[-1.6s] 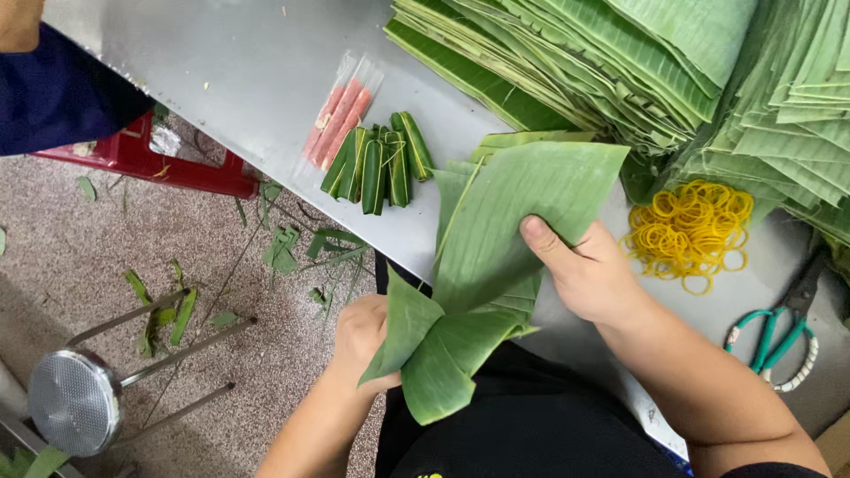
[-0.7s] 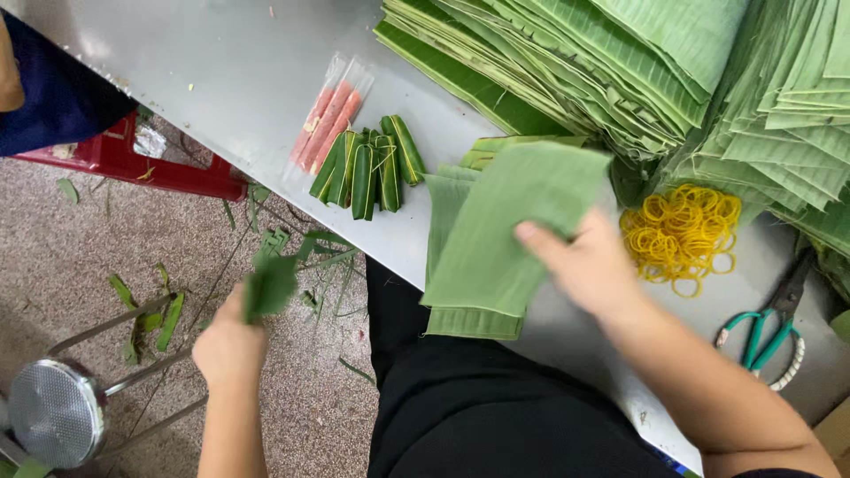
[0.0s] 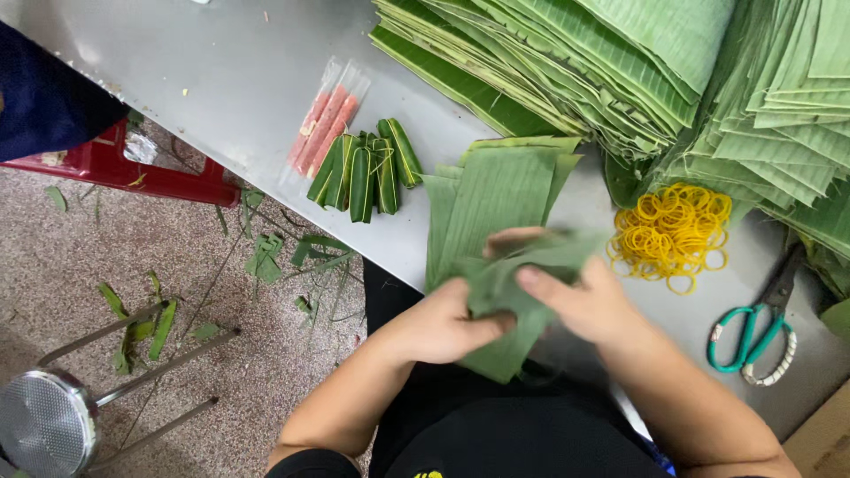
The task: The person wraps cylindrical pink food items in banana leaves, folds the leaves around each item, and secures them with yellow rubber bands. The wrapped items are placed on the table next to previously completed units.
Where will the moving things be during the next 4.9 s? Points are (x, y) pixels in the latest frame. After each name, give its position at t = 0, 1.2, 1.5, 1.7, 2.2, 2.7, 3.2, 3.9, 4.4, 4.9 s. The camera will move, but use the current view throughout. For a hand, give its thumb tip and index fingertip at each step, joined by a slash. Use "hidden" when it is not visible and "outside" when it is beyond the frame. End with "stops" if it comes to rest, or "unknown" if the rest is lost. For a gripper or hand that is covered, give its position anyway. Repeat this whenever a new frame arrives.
banana leaf piece: (518, 292) (488, 298) (502, 218) (501, 222) (503, 221) (506, 226) (511, 231) (514, 225) (508, 218) (500, 267)
pink food stick in clear plastic: (309, 125) (309, 125) (309, 125) (309, 125) (311, 111) (420, 217) (506, 256) hidden hidden hidden
banded banana leaf parcel: (360, 185) (360, 185) (360, 185) (360, 185) (360, 185) (370, 186) (378, 214) stops
left hand: (503, 322)/(512, 302) (488, 309)/(478, 290) (456, 287)/(433, 236) (454, 282)/(444, 237) (309, 123)/(300, 113) (414, 223)/(410, 194) (470, 253)/(461, 254) (501, 246)/(506, 229) (497, 232)/(493, 213) (485, 309)/(494, 284)
right hand: (519, 269)/(508, 253) (503, 301)/(498, 282) (507, 255)/(488, 235) (490, 267)/(478, 243) (489, 270)/(482, 248) (505, 269)/(498, 240) (543, 259)/(549, 268) (526, 247)/(525, 232) (517, 238)/(519, 217) (518, 259)/(510, 231)

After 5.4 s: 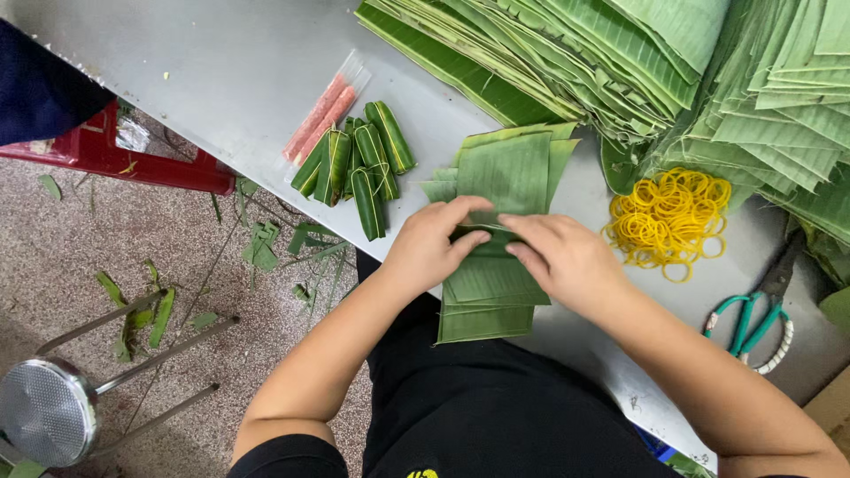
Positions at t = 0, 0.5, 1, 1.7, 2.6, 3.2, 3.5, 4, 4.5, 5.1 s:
banana leaf wrapper, rolled into a parcel: (497, 212) (499, 239) (499, 214) (500, 228) (523, 269) (522, 295) (510, 302) (529, 295) (532, 283) (538, 293)
left hand: (485, 239)/(485, 215) (492, 255)/(485, 234) (491, 231)/(493, 207) (510, 245)/(507, 200) (507, 317)/(512, 211) (504, 300)/(533, 257) (493, 286)/(534, 291) (513, 334)/(542, 253) (530, 328)/(535, 242) (532, 345)/(537, 242)
right hand: (509, 252)/(507, 227) (508, 257)/(507, 228) (506, 232)/(509, 200) (537, 230)/(537, 168) (527, 312)/(526, 234) (508, 306)/(505, 280) (496, 299)/(499, 272) (545, 265)/(527, 258) (607, 224)/(599, 215) (662, 202)/(673, 195)

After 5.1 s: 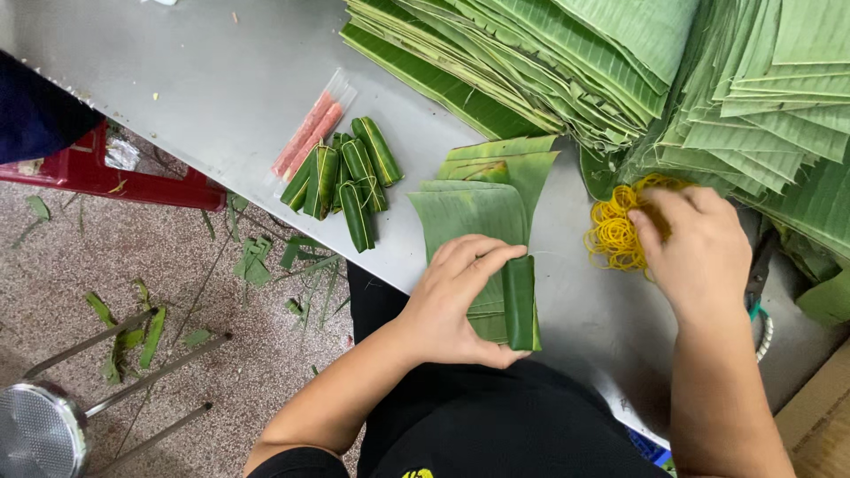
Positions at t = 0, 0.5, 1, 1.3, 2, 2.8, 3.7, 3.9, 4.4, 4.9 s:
banana leaf wrapper, rolled into a parcel: (521, 303) (494, 289) (473, 266) (489, 267) (485, 307) (465, 319) (399, 212) (406, 201) (407, 175) (408, 170)
yellow rubber band: hidden (530, 264) (480, 267) (490, 299) (517, 277) (496, 281) hidden hidden hidden hidden
broad banana leaf sheet: hidden hidden hidden hidden hidden hidden hidden hidden (631, 6) (600, 59)
banded banana leaf parcel: (377, 150) (377, 150) (377, 150) (377, 150) (377, 150) (377, 150) (377, 150) (398, 136) (405, 122) (403, 117)
banded banana leaf parcel: (357, 216) (357, 216) (357, 216) (357, 216) (357, 216) (357, 216) (345, 162) (350, 154) (357, 146) (356, 139)
banded banana leaf parcel: (364, 175) (364, 175) (364, 175) (364, 175) (364, 175) (364, 175) (385, 169) (392, 162) (403, 147) (401, 142)
left hand: (519, 354)/(519, 253) (492, 342)/(510, 239) (484, 313)/(469, 218) (485, 311)/(497, 231) (508, 334)/(468, 264) (448, 360)/(457, 257) (397, 233)/(397, 191) (409, 228)/(416, 188) (405, 208)/(411, 179) (432, 197)/(417, 163)
right hand: (640, 210)/(649, 203) (542, 277)/(540, 267) (513, 324)/(504, 313) (494, 320)/(503, 316) (511, 302)/(487, 260) (513, 268)/(501, 274) unknown

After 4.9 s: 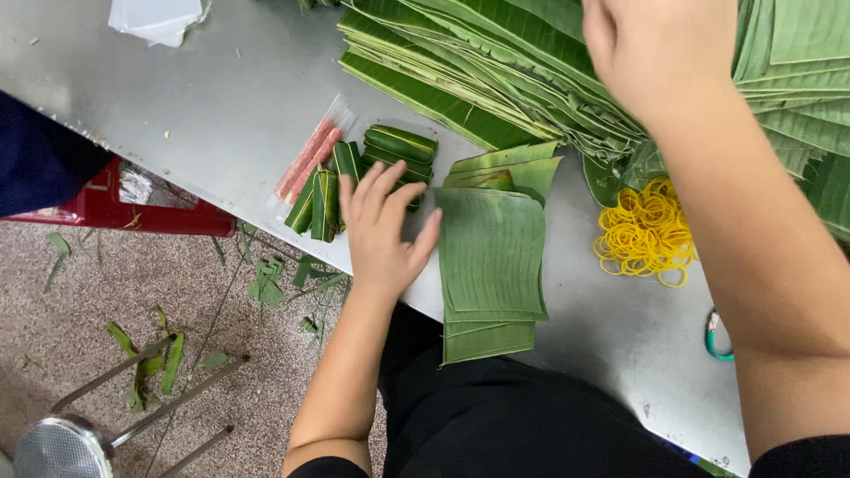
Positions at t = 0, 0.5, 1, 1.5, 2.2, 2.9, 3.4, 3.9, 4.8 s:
broad banana leaf sheet: (594, 68) (562, 135) (528, 177) (538, 192) (587, 184) (510, 217) (256, 192) (479, 246) (473, 246)
small banana leaf pieces: hidden hidden hidden hidden hidden hidden (824, 263) (763, 181) (507, 291)
left hand: (431, 214)/(415, 181) (375, 188)/(374, 128) (404, 246)/(419, 208) (412, 259)/(416, 222) (350, 222)/(357, 217) (447, 245)/(439, 218) (282, 204)/(300, 167) (492, 277)/(429, 192) (456, 263)/(486, 245)

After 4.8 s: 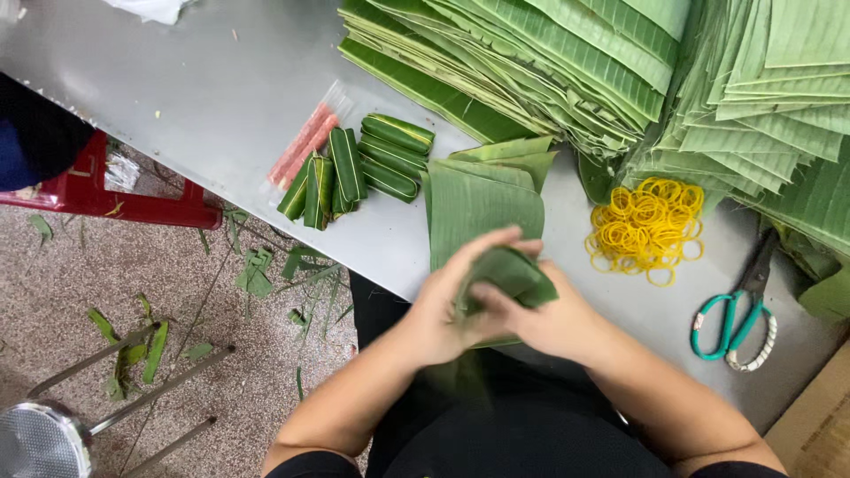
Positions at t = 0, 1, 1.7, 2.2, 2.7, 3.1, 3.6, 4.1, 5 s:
small banana leaf pieces: (505, 281) (352, 235) (417, 184) (404, 205) (385, 210) (354, 185) (445, 192) (426, 233) (351, 215)
long banana leaf sheet: hidden hidden (575, 97) (542, 173) (530, 227) (504, 247) (487, 246) (504, 240) (477, 249)
left hand: (456, 251)/(485, 235) (356, 244)/(392, 205) (388, 150)/(434, 138) (456, 236)/(454, 204) (432, 229)/(429, 209) (409, 202)/(390, 173) (456, 215)/(434, 184) (472, 254)/(466, 224) (417, 215)/(439, 205)

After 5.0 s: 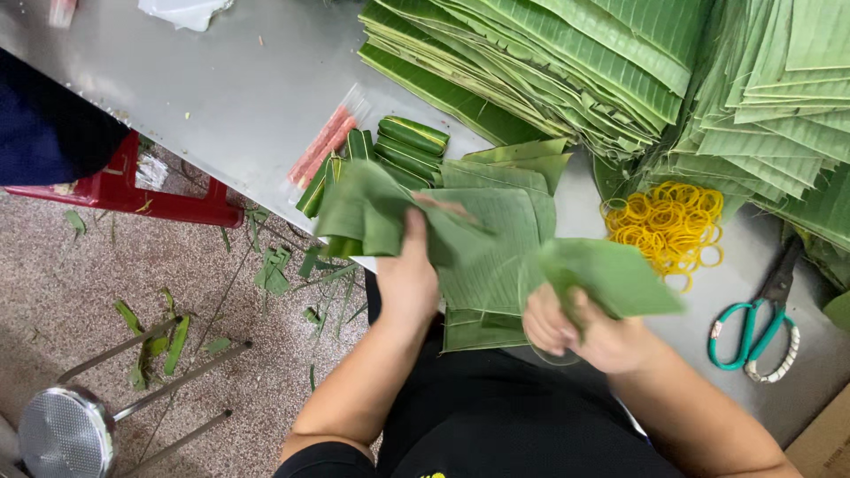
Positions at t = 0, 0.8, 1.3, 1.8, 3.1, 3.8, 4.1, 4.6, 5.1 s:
pink food stick in clear plastic: (327, 150) (327, 150) (327, 150) (327, 150) (327, 150) (327, 150) (327, 150) (327, 150) (341, 163)
small banana leaf pieces: (365, 212) (469, 233) (388, 224) (429, 225) (498, 349) (499, 242) stops
banded banana leaf parcel: (413, 134) (413, 134) (413, 134) (413, 134) (413, 134) (413, 134) (413, 134) (452, 88) (456, 86)
banded banana leaf parcel: (360, 149) (360, 149) (360, 149) (360, 149) (360, 149) (360, 149) (360, 149) (429, 122) (431, 120)
banded banana leaf parcel: (409, 157) (409, 157) (409, 157) (409, 157) (409, 157) (409, 157) (409, 157) (461, 131) (465, 131)
banded banana leaf parcel: (332, 173) (332, 173) (332, 173) (332, 173) (332, 173) (332, 173) (336, 177) (396, 131) (397, 128)
banded banana leaf parcel: (313, 193) (313, 193) (313, 193) (313, 193) (313, 193) (313, 193) (320, 165) (377, 117) (376, 122)
left hand: (429, 214)/(452, 205) (483, 258)/(500, 234) (383, 212)/(402, 187) (442, 250)/(450, 225) (511, 353)/(507, 336) (402, 223)/(391, 201) (343, 201)/(317, 170) (372, 147)/(364, 118) (346, 183)/(328, 170)
right hand: (565, 287)/(535, 291) (500, 283)/(521, 259) (502, 276)/(490, 282) (338, 464)/(295, 465) (487, 321)/(523, 320) (488, 282)/(481, 262) stops

